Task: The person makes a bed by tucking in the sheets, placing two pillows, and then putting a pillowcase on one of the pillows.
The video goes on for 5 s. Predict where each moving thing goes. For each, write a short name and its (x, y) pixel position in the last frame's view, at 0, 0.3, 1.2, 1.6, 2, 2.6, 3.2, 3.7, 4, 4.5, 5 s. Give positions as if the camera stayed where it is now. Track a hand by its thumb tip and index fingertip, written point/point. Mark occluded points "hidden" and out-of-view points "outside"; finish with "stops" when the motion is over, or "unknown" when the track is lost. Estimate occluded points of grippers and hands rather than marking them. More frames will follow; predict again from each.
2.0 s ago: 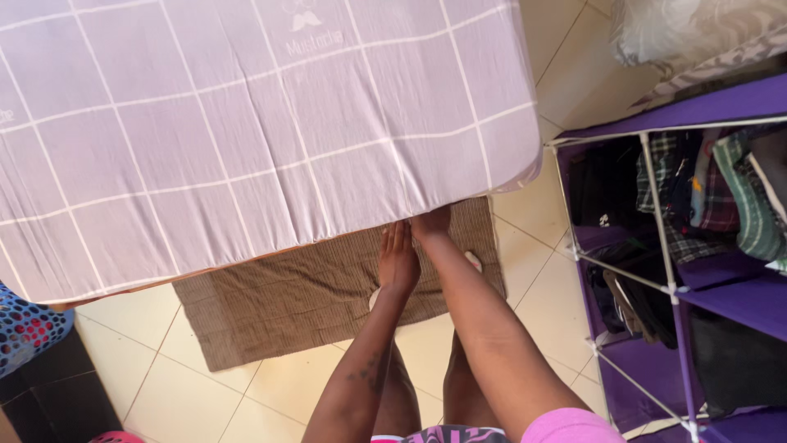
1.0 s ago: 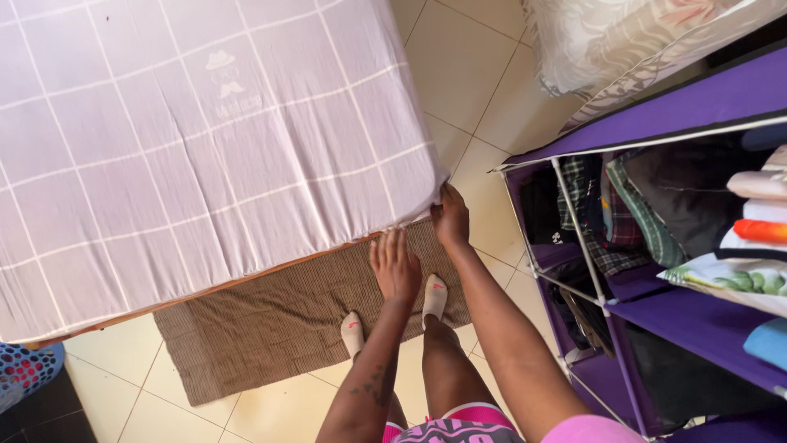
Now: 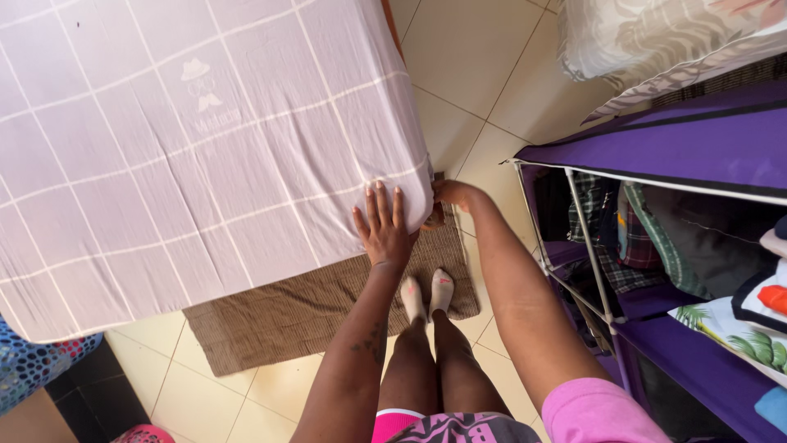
lilac checked bed sheet: (209, 148) (191, 144) (210, 133) (193, 101) (172, 96) (172, 83) (172, 125) (189, 115) (198, 100) (188, 115) (174, 120)
left hand: (419, 232)/(395, 188) (433, 228)/(393, 194) (424, 161)/(394, 134) (423, 160)/(395, 131) (422, 159)/(396, 130) (422, 159)/(397, 130) (418, 170)/(410, 137) (418, 170)/(409, 137) (416, 167)/(408, 135) (419, 165)/(409, 133) (419, 231)/(428, 208)
right hand: (432, 201)/(424, 192) (430, 208)/(428, 196) (426, 181)/(418, 175) (419, 131)/(404, 110) (399, 120)/(390, 101) (443, 127)/(443, 102) (426, 153)/(410, 150) (429, 190)/(421, 168) (420, 191)/(410, 169) (424, 192)/(415, 176) (416, 231)/(418, 201)

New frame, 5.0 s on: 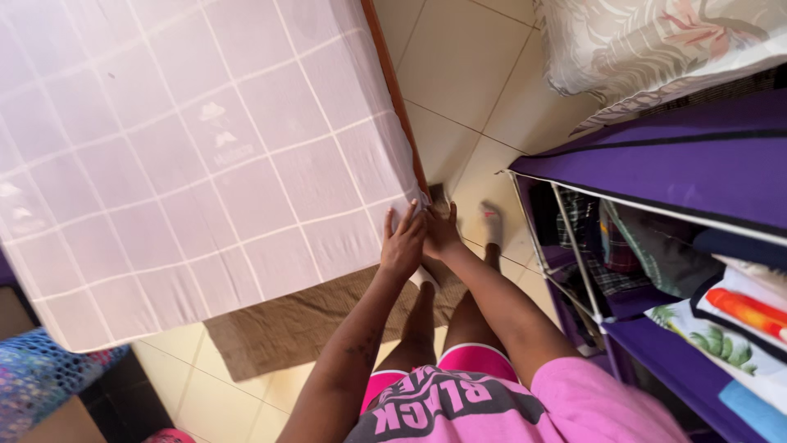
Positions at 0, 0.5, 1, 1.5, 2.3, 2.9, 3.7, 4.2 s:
lilac checked bed sheet: (197, 154) (193, 149) (190, 164) (211, 189) (249, 213) (224, 227) (174, 197) (218, 124)
left hand: (416, 242)/(424, 220) (413, 262)/(417, 245) (420, 273)/(427, 247) (416, 297)/(418, 285) (426, 249)/(415, 233) (370, 278)/(340, 266) (353, 286)/(346, 275) (328, 271)/(307, 251)
right hand: (415, 241)/(416, 212) (425, 233)/(421, 214) (424, 209)/(418, 202) (421, 214)/(423, 205) (447, 267)/(443, 257) (400, 273)/(392, 251) (369, 282)/(374, 275) (355, 260)/(345, 230)

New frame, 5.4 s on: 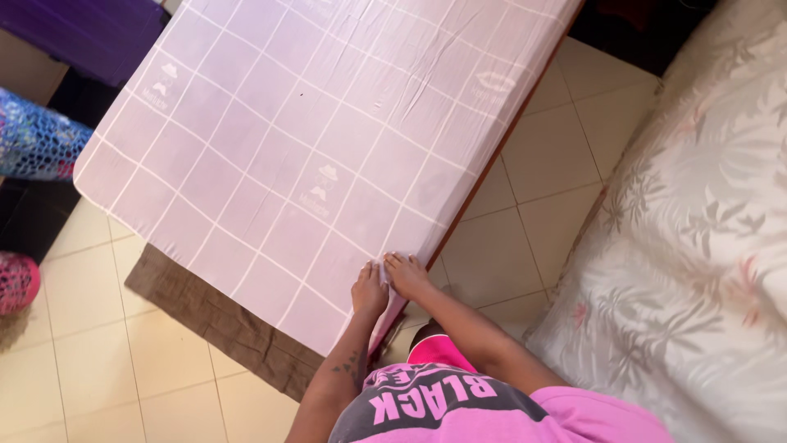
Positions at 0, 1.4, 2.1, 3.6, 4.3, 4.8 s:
left hand: (384, 283)/(375, 263) (482, 86)/(472, 66) (435, 230)/(432, 212) (473, 151)/(470, 133) (477, 107)/(473, 85) (489, 98)/(483, 77)
right hand: (391, 281)/(386, 260) (492, 91)/(494, 71) (439, 218)/(437, 199) (485, 136)/(499, 121) (486, 104)/(495, 85) (485, 112)/(492, 93)

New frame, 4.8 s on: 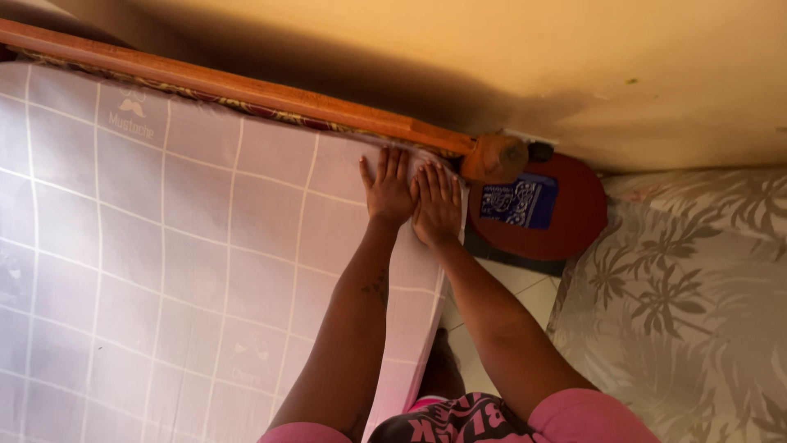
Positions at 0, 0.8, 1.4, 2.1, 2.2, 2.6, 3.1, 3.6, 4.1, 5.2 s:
left hand: (416, 177)/(403, 149) (400, 254)/(380, 238) (457, 220)/(435, 203) (398, 406)/(375, 405) outside outside outside outside outside outside
right hand: (416, 195)/(421, 167) (403, 247)/(406, 218) (446, 205)/(433, 188) (393, 392)/(373, 370) (386, 437)/(366, 414) outside outside outside outside outside

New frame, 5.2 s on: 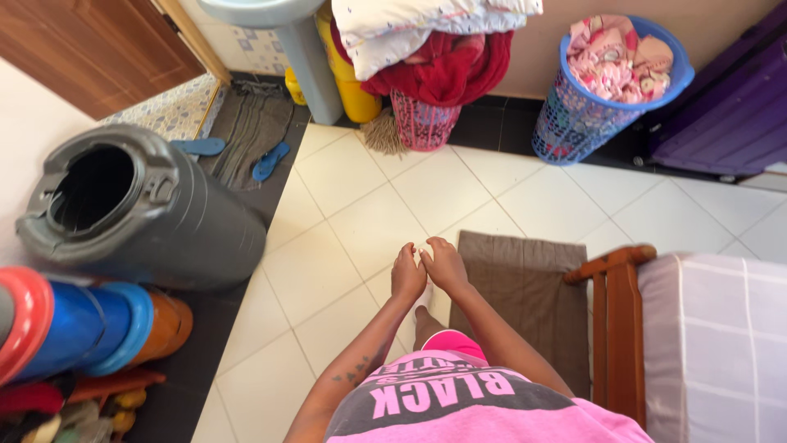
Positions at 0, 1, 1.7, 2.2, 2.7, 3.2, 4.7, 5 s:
white patterned pillow: (430, 12) (430, 12) (430, 12) (442, 9) (447, 25) (487, 91) (654, 332) (718, 362)
left hand: (423, 254)/(411, 245) (373, 70)/(370, 66) outside outside outside outside (735, 225)/(720, 227) outside
right hand: (422, 250)/(429, 241) (384, 67)/(391, 68) outside outside outside/(421, 10) (431, 43)/(442, 55) (720, 341)/(729, 352) outside

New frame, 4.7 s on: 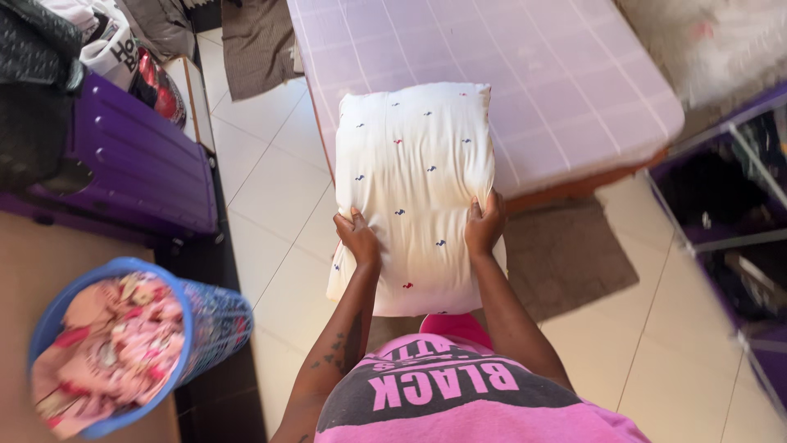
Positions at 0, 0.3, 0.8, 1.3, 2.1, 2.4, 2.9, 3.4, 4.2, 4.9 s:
white patterned pillow: (416, 197) (410, 146) (394, 101) (397, 82) (397, 82) hidden hidden hidden hidden hidden
left hand: (353, 210)/(354, 215) (359, 126)/(359, 133) (399, 108)/(375, 99) (378, 160)/(366, 156) outside outside outside outside outside outside
right hand: (474, 199)/(481, 192) (468, 105)/(475, 93) (427, 101)/(436, 84) (396, 143)/(397, 134) outside outside outside outside outside outside

